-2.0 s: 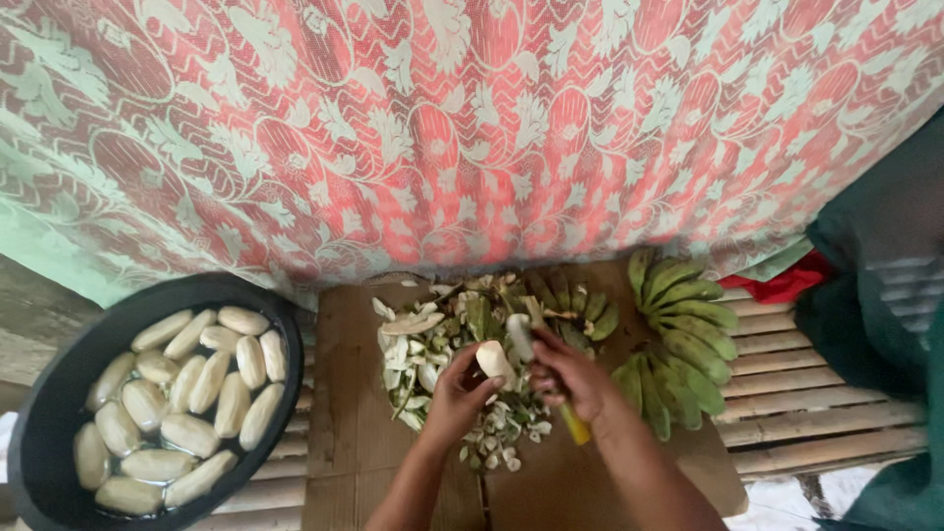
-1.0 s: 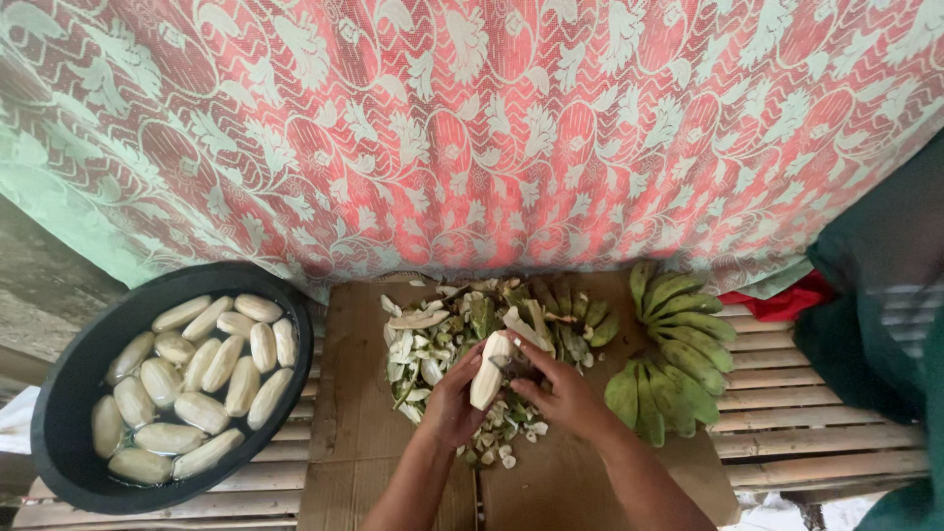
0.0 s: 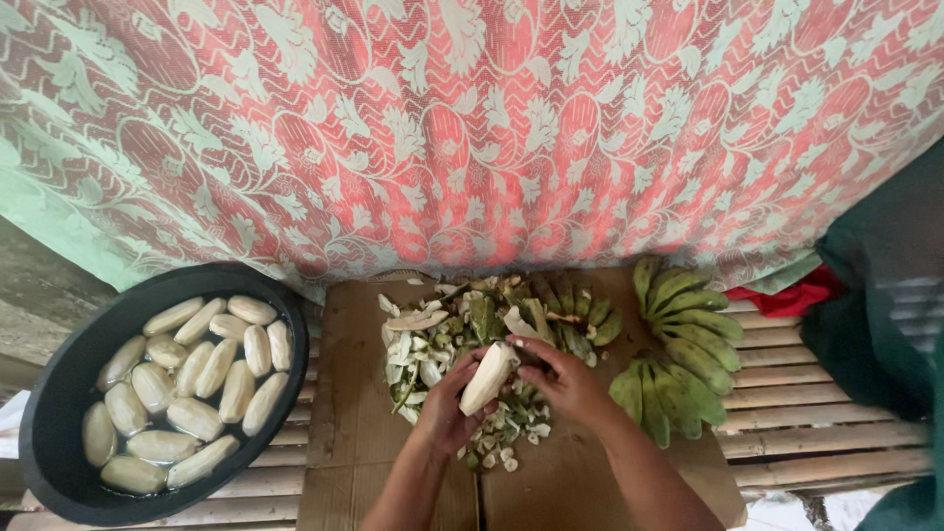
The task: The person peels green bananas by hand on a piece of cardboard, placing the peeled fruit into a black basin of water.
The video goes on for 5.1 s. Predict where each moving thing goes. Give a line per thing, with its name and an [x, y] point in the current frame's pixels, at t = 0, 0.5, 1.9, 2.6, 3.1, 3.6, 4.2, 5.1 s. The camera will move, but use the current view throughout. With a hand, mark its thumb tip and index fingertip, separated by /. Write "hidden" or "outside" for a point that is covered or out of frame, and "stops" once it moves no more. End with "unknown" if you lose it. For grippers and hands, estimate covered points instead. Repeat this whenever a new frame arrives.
peeled banana: [487, 379] [485, 367] [457, 352] [467, 360] [464, 355] [462, 355] [465, 360] [486, 371]
yellow-handled knife: [540, 367] [533, 383] [524, 419] [513, 422] [520, 415] [526, 408] [528, 404] [530, 398]
left hand: [473, 363]/[493, 351] [472, 354]/[489, 337] [451, 353]/[442, 326] [467, 372]/[440, 350] [452, 366]/[444, 339] [454, 361]/[444, 335] [448, 357]/[458, 333] [473, 366]/[479, 342]
right hand: [516, 377]/[506, 340] [520, 388]/[523, 338] [516, 376]/[500, 364] [512, 383]/[503, 367] [513, 379]/[501, 361] [506, 396]/[505, 365] [514, 402]/[508, 364] [508, 409]/[510, 352]

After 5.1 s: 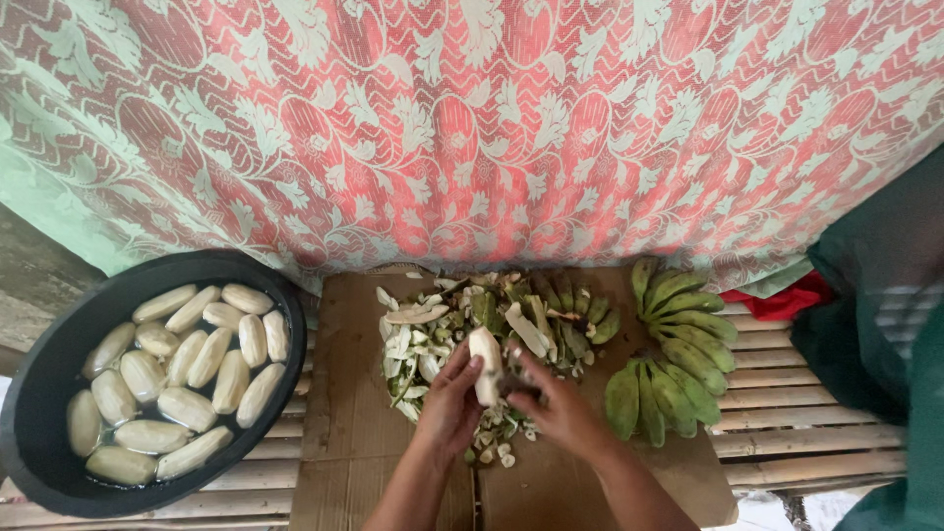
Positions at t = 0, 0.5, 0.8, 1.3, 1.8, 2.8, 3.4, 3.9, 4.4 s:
peeled banana: [487, 366] [484, 369] [485, 373] [487, 371] [488, 368] [494, 382] [490, 379] [495, 387] [490, 398]
yellow-handled knife: [531, 394] [530, 402] [525, 410] [538, 383] [525, 394] [538, 371] [521, 410] [528, 391] [528, 400]
left hand: [474, 360]/[480, 337] [470, 360]/[479, 340] [471, 364]/[480, 348] [474, 357]/[485, 340] [471, 357]/[479, 342] [482, 368]/[497, 349] [475, 366]/[485, 351] [480, 372]/[503, 359] [479, 380]/[501, 367]
right hand: [509, 404]/[511, 347] [514, 409]/[520, 349] [506, 414]/[507, 353] [517, 383]/[527, 328] [504, 411]/[504, 358] [517, 385]/[516, 339] [505, 419]/[511, 357] [511, 400]/[515, 351] [516, 400]/[512, 360]

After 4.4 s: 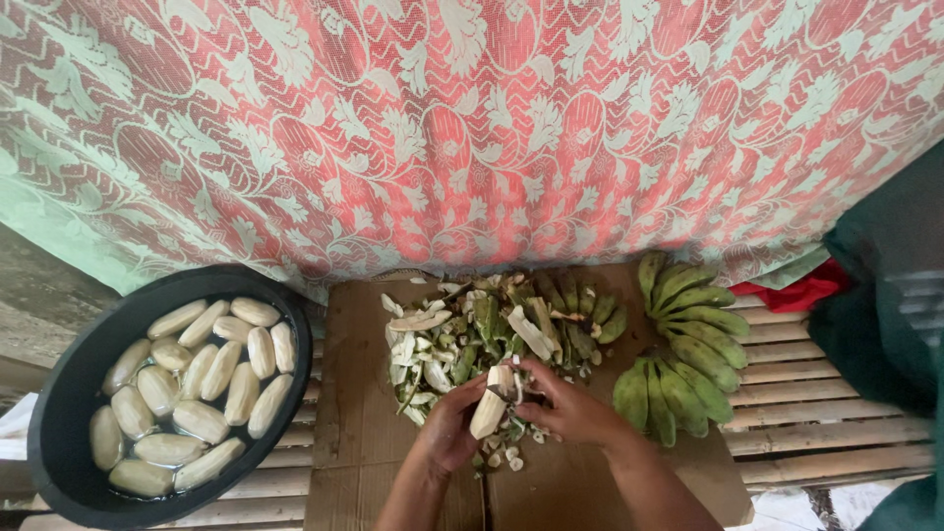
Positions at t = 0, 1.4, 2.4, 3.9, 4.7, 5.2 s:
peeled banana: [493, 401] [488, 394] [484, 376] [490, 386] [469, 364] [477, 369]
yellow-handled knife: [533, 401] [532, 391] [515, 409] [531, 392] [524, 405] [515, 404]
left hand: [481, 384]/[504, 369] [481, 375]/[503, 369] [470, 359]/[490, 353] [475, 360]/[502, 361] [444, 348]/[481, 343] [451, 358]/[483, 348]
right hand: [519, 402]/[515, 361] [515, 399]/[509, 362] [494, 418]/[502, 352] [508, 389]/[512, 342] [511, 393]/[510, 356] [497, 406]/[494, 369]

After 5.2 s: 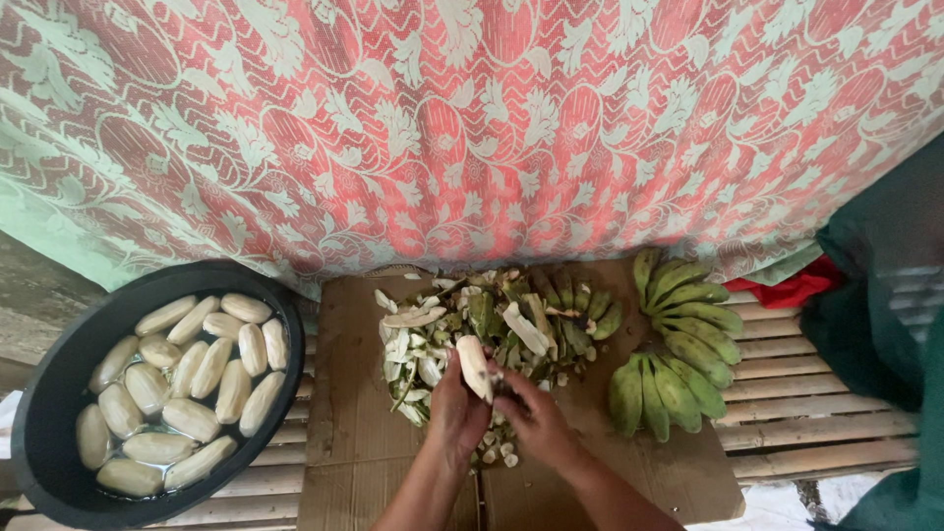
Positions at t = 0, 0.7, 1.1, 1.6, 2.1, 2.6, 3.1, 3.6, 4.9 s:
peeled banana: [474, 367] [484, 363] [489, 367] [487, 366] [493, 373] [495, 384] [500, 386] [503, 392] [509, 398]
yellow-handled knife: [512, 403] [516, 406] [525, 397] [542, 396] [534, 401] [526, 418] [531, 416] [540, 400] [561, 415]
left hand: [447, 356]/[480, 346] [457, 356]/[487, 352] [460, 360]/[490, 353] [463, 349]/[493, 344] [471, 354]/[498, 348] [476, 358]/[506, 355] [480, 364]/[501, 352] [487, 371]/[504, 360] [499, 377]/[513, 368]
right hand: [494, 405]/[491, 367] [492, 410]/[502, 355] [513, 395]/[508, 364] [528, 394]/[526, 354] [517, 408]/[522, 346] [509, 430]/[519, 357] [514, 431]/[525, 353] [521, 410]/[522, 356] [543, 399]/[530, 365]

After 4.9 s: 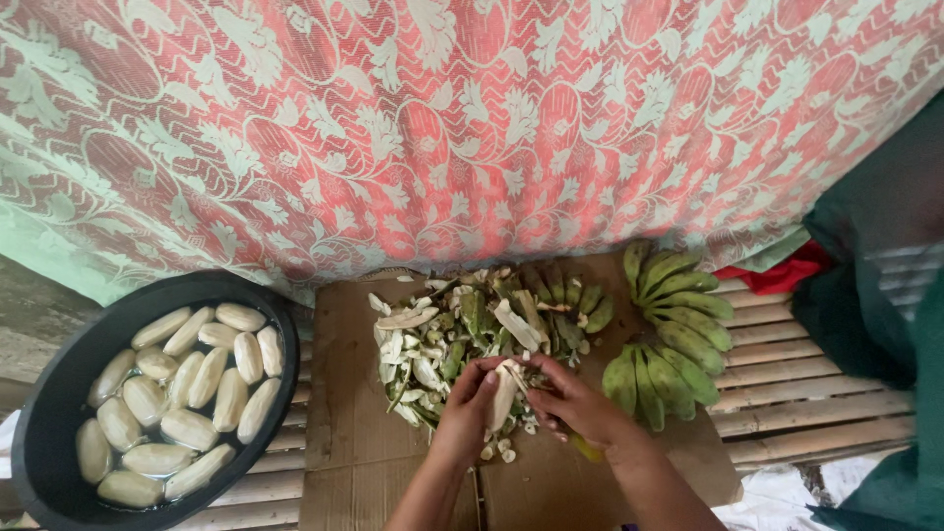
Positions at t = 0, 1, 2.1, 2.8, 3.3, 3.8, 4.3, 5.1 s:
peeled banana: [501, 395] [497, 394] [484, 385] [479, 378] [476, 379] [483, 386] stops
yellow-handled knife: [553, 410] [551, 408] [564, 384] [540, 379] [518, 388] [521, 389] [516, 398] [541, 376]
left hand: [490, 375]/[505, 366] [482, 374]/[501, 364] [465, 363]/[491, 356] [465, 359]/[484, 349] [460, 358]/[478, 348] [468, 363]/[489, 355] [456, 359]/[485, 356] [459, 363]/[489, 365]
right hand: [534, 395]/[522, 363] [531, 396]/[524, 361] [555, 352]/[521, 344] [515, 368]/[512, 340] [501, 402]/[506, 347] [498, 396]/[500, 350] [501, 406]/[504, 347] [522, 373]/[519, 340]

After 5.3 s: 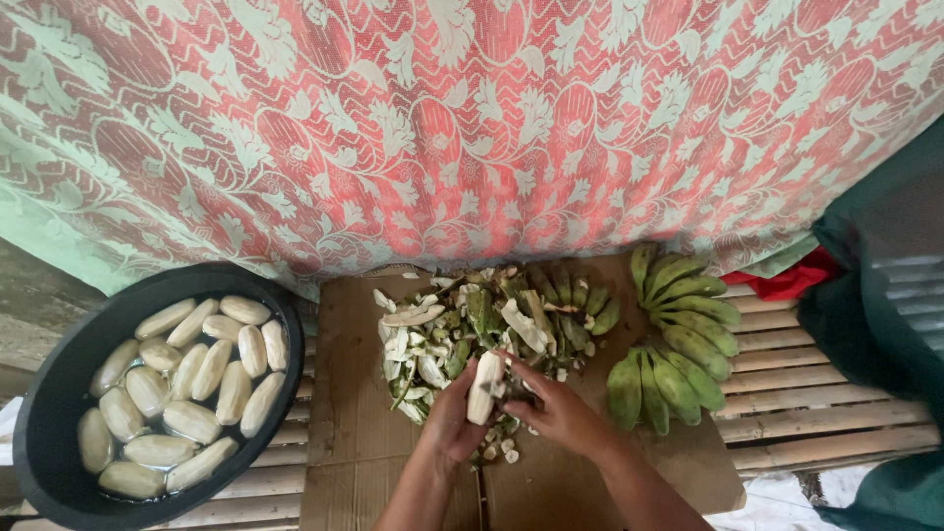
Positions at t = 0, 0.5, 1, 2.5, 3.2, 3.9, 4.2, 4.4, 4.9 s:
yellow-handled knife: [525, 397] [549, 372] [526, 389] hidden hidden [557, 318] [519, 328] [502, 326] [506, 342]
small bunch of green bananas: [580, 302] [580, 302] [580, 302] [579, 296] [598, 283] [596, 320] stops
single green banana: hidden hidden hidden hidden hidden [464, 298] [449, 302] [450, 304] [473, 318]
left hand: [468, 364]/[495, 364] [474, 369]/[503, 370] [471, 370]/[489, 365] [536, 307]/[536, 284] [530, 299]/[538, 256] [451, 293]/[470, 292] [452, 314]/[451, 297] [452, 320]/[449, 301] [472, 345]/[459, 311]
right hand: [510, 405]/[508, 354] [522, 366]/[519, 336] [506, 397]/[496, 356] [607, 329]/[622, 294] [631, 307]/[654, 273] [537, 330]/[553, 324] [508, 351]/[507, 303] [503, 344]/[501, 308] [485, 345]/[479, 329]

